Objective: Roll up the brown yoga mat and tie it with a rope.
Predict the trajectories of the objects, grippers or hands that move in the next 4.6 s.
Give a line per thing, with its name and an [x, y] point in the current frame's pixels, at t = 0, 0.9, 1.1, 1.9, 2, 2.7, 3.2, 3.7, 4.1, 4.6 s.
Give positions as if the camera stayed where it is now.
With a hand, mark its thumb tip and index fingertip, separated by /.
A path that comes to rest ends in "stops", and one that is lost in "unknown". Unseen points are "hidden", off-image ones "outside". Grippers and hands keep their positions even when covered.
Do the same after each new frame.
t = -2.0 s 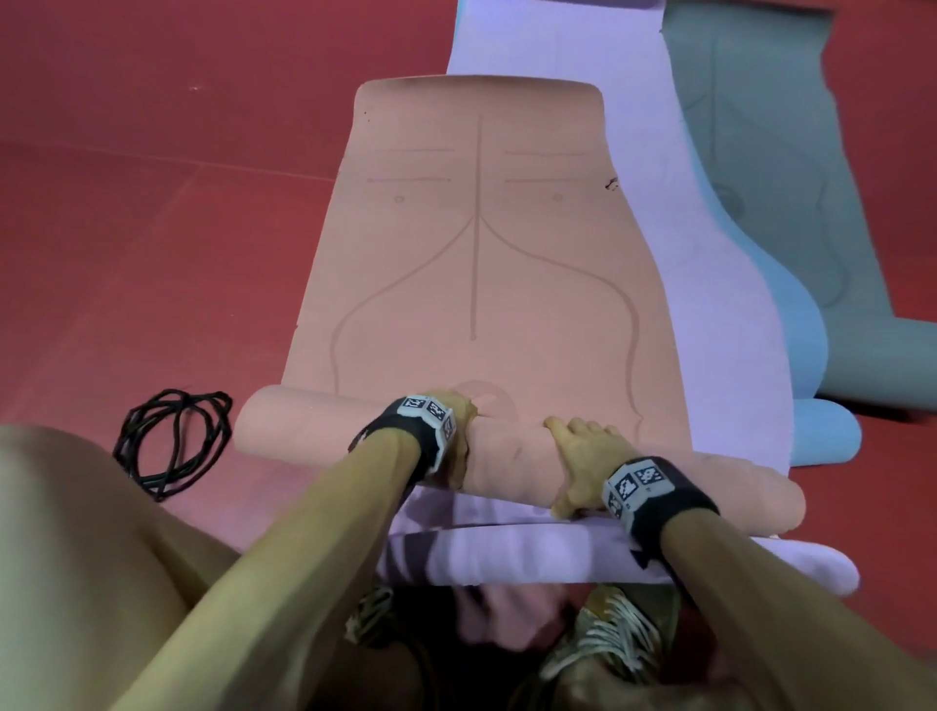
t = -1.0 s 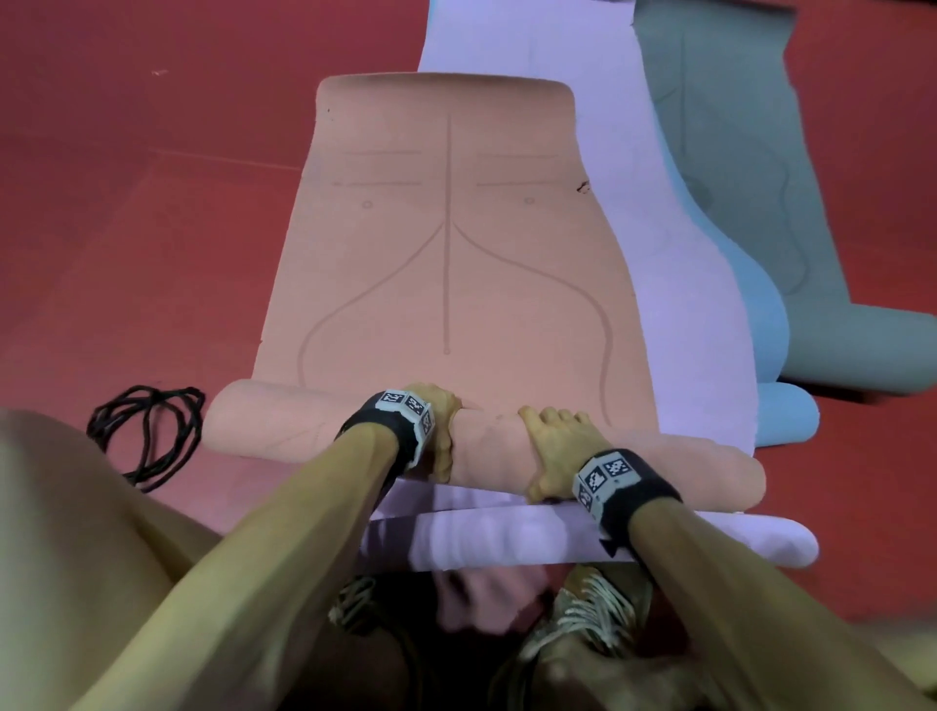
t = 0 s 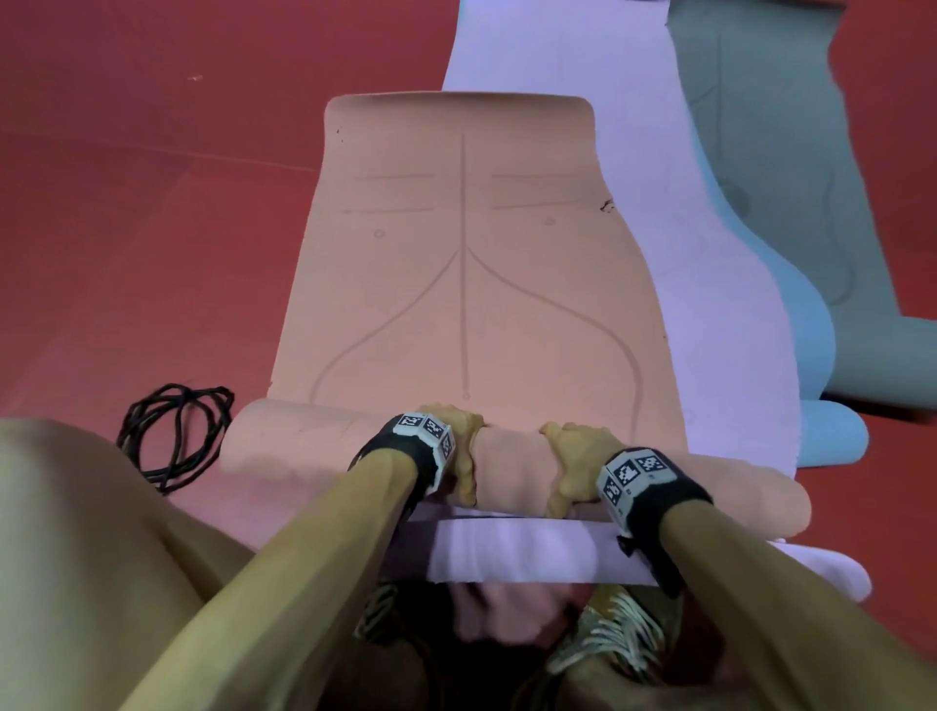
brown yoga mat: [480, 343] [481, 340] [480, 345] [480, 355] [482, 355] [483, 356] [482, 361] stops
left hand: [461, 506]/[469, 462] [450, 495]/[471, 428] [454, 497]/[466, 414] [454, 494]/[467, 428] [462, 496]/[470, 415] [449, 489]/[466, 422] [444, 504]/[464, 413] [440, 482]/[466, 436] [452, 499]/[467, 407] [450, 481]/[463, 419]
right hand: [550, 520]/[544, 446] [550, 505]/[543, 432] [554, 500]/[545, 439] [554, 512]/[548, 443] [557, 504]/[545, 444] [552, 513]/[548, 426] [565, 506]/[545, 453] [545, 510]/[546, 428] [554, 496]/[542, 433] [545, 504]/[544, 419]

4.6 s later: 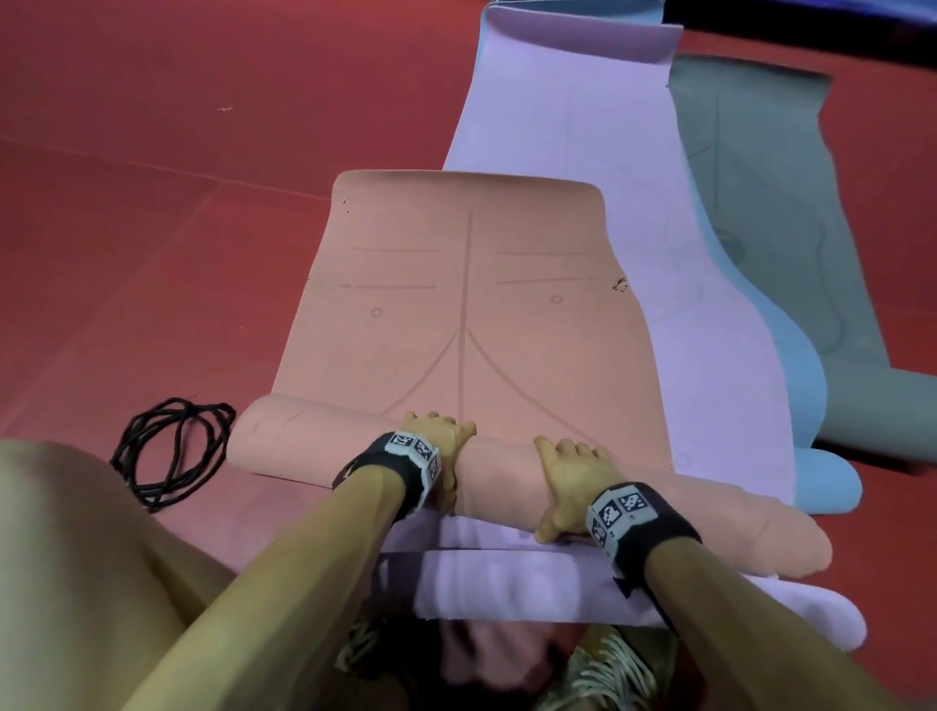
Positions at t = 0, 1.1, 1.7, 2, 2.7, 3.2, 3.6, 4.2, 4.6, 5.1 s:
brown yoga mat: [477, 393] [477, 398] [479, 402] [480, 405] [480, 411] [483, 406] [478, 414] [477, 417] stops
left hand: [446, 510]/[461, 447] [437, 505]/[449, 446] [442, 513]/[457, 437] [434, 507]/[452, 453] [446, 515]/[460, 440] [452, 513]/[464, 432] [446, 513]/[465, 444] [450, 529]/[468, 431] [445, 513]/[464, 450] [454, 532]/[471, 433]

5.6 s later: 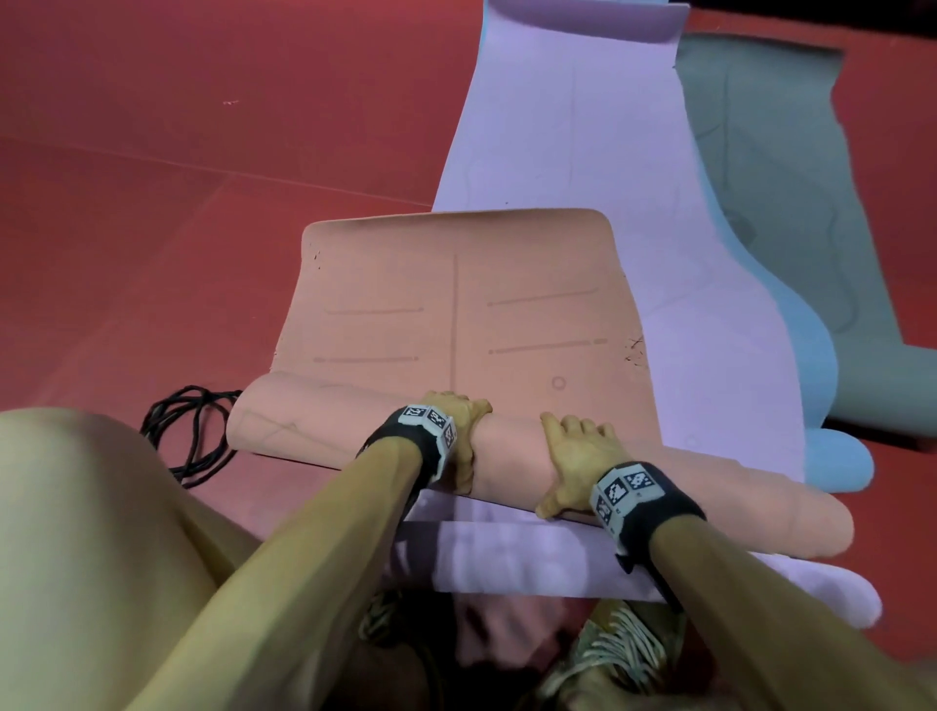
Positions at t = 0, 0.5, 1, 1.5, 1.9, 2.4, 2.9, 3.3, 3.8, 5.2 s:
brown yoga mat: [483, 399] [488, 403] [486, 402] [493, 402] [486, 407] [485, 403] [490, 410] [506, 416] [504, 413] [508, 432]
left hand: [460, 490]/[481, 430] [469, 509]/[486, 411] [465, 490]/[487, 419] [443, 500]/[474, 409] [446, 488]/[477, 419] [432, 496]/[464, 398] [434, 490]/[458, 416] [452, 506]/[481, 425] [448, 501]/[475, 404] [445, 485]/[474, 420]
right hand: [540, 514]/[546, 425] [546, 507]/[547, 448] [535, 514]/[543, 426] [541, 503]/[542, 437] [531, 510]/[543, 414] [543, 488]/[539, 421] [534, 495]/[545, 421] [524, 512]/[543, 442] [523, 489]/[525, 445] [531, 507]/[532, 418]

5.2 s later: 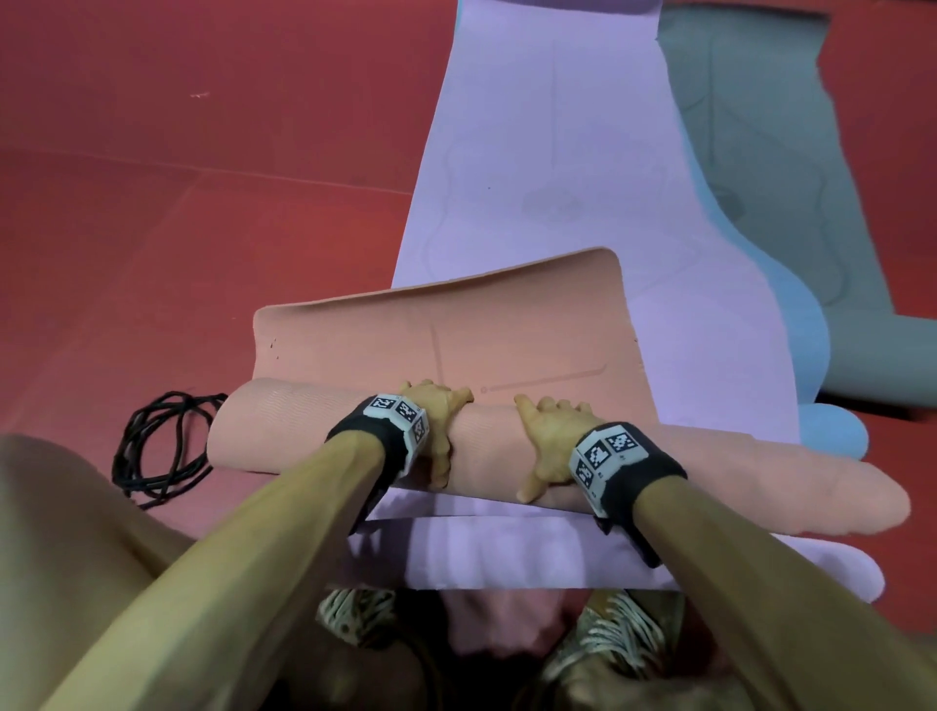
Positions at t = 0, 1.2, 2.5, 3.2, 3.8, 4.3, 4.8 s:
brown yoga mat: [498, 422] [508, 422] [510, 428] [524, 407] [521, 388] [528, 407] [520, 392]
left hand: [435, 480]/[463, 412] [463, 482]/[486, 384] [463, 479]/[488, 383] [482, 457]/[495, 360] [486, 421]/[504, 342] [487, 436]/[499, 357] [391, 368]/[355, 393]
right hand: [523, 498]/[522, 407] [528, 490]/[535, 412] [528, 466]/[526, 414] [527, 444]/[525, 366] [513, 436]/[528, 345] [518, 438]/[523, 376] [520, 415]/[518, 349]

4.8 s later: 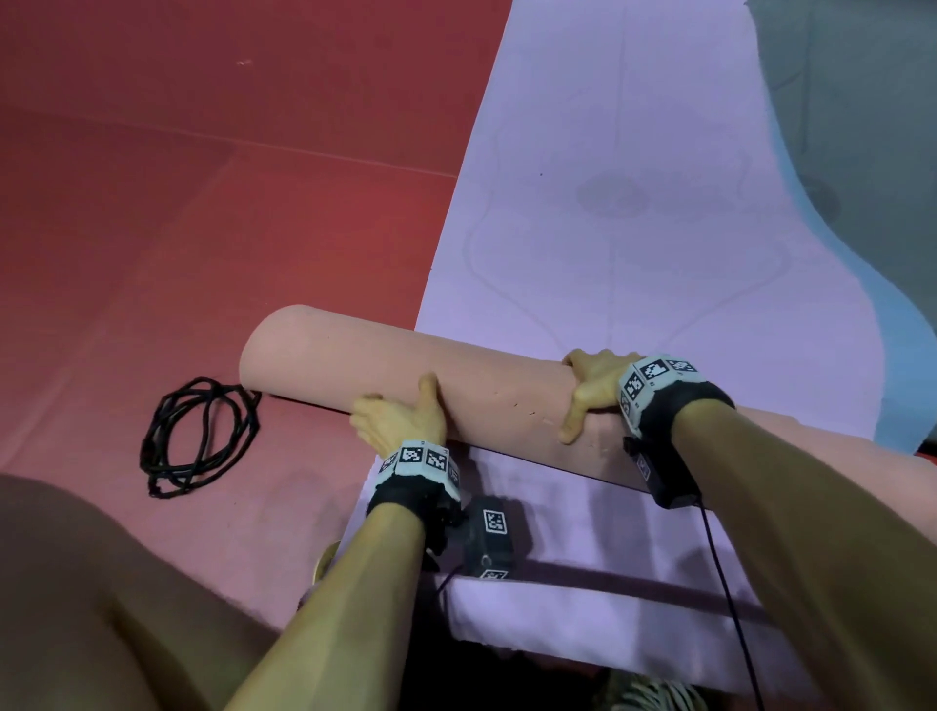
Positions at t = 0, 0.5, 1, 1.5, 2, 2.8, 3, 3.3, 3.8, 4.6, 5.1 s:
brown yoga mat: [564, 415] [489, 374] [189, 41] outside outside hidden hidden hidden outside outside outside
left hand: [423, 377]/[384, 399] [395, 299]/[418, 340] outside/[73, 12] unknown
right hand: [563, 443]/[565, 363] [520, 416]/[544, 346] [289, 246]/[385, 122] outside unknown

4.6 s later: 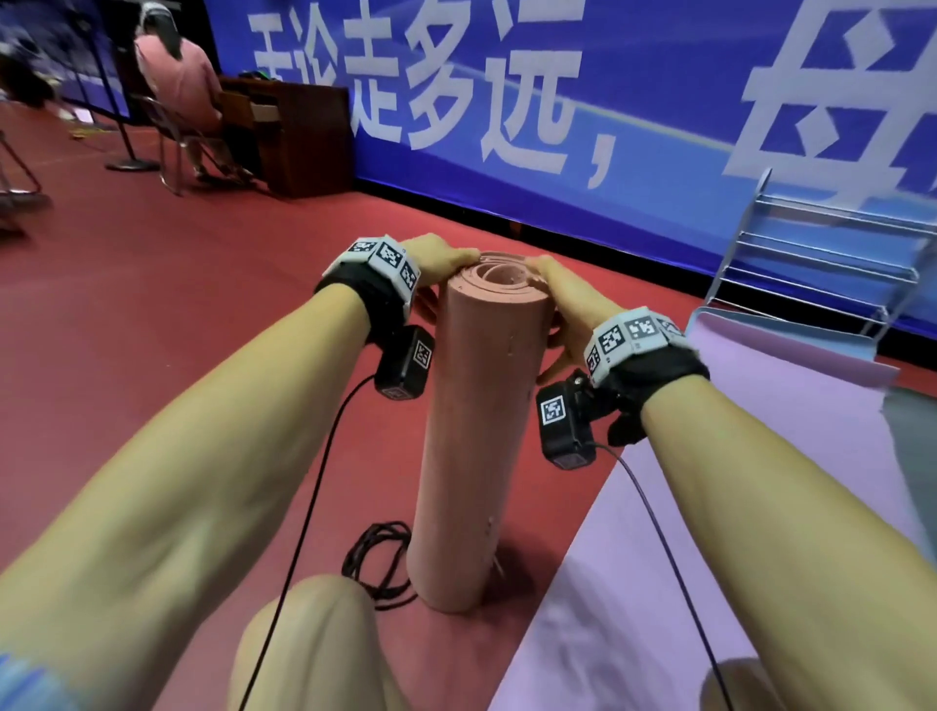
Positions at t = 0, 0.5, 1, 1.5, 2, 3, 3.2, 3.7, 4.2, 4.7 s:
brown yoga mat: [476, 432] [505, 347] [497, 395] [482, 426] [491, 438] [490, 403] [515, 385] [536, 380] [533, 361] [544, 357]
black rope loop: hidden hidden hidden hidden [388, 551] [497, 369] [534, 347] [532, 351] [543, 331] [546, 333]
left hand: [489, 257]/[474, 290] [491, 249]/[488, 242] [473, 405]/[480, 364] [436, 481]/[441, 432] [394, 567]/[391, 568] [499, 378]/[505, 366] [508, 349]/[498, 370] [505, 377]/[483, 406] [507, 346]/[493, 351] [483, 309]/[488, 296]
right hand: [518, 263]/[503, 288] [511, 250]/[536, 256] [509, 404]/[546, 356] [477, 457]/[475, 425] [478, 494]/[480, 458] [506, 383]/[510, 345] [538, 351]/[551, 347] [559, 321]/[581, 336] [605, 303]/[575, 315] [607, 311]/[596, 310]

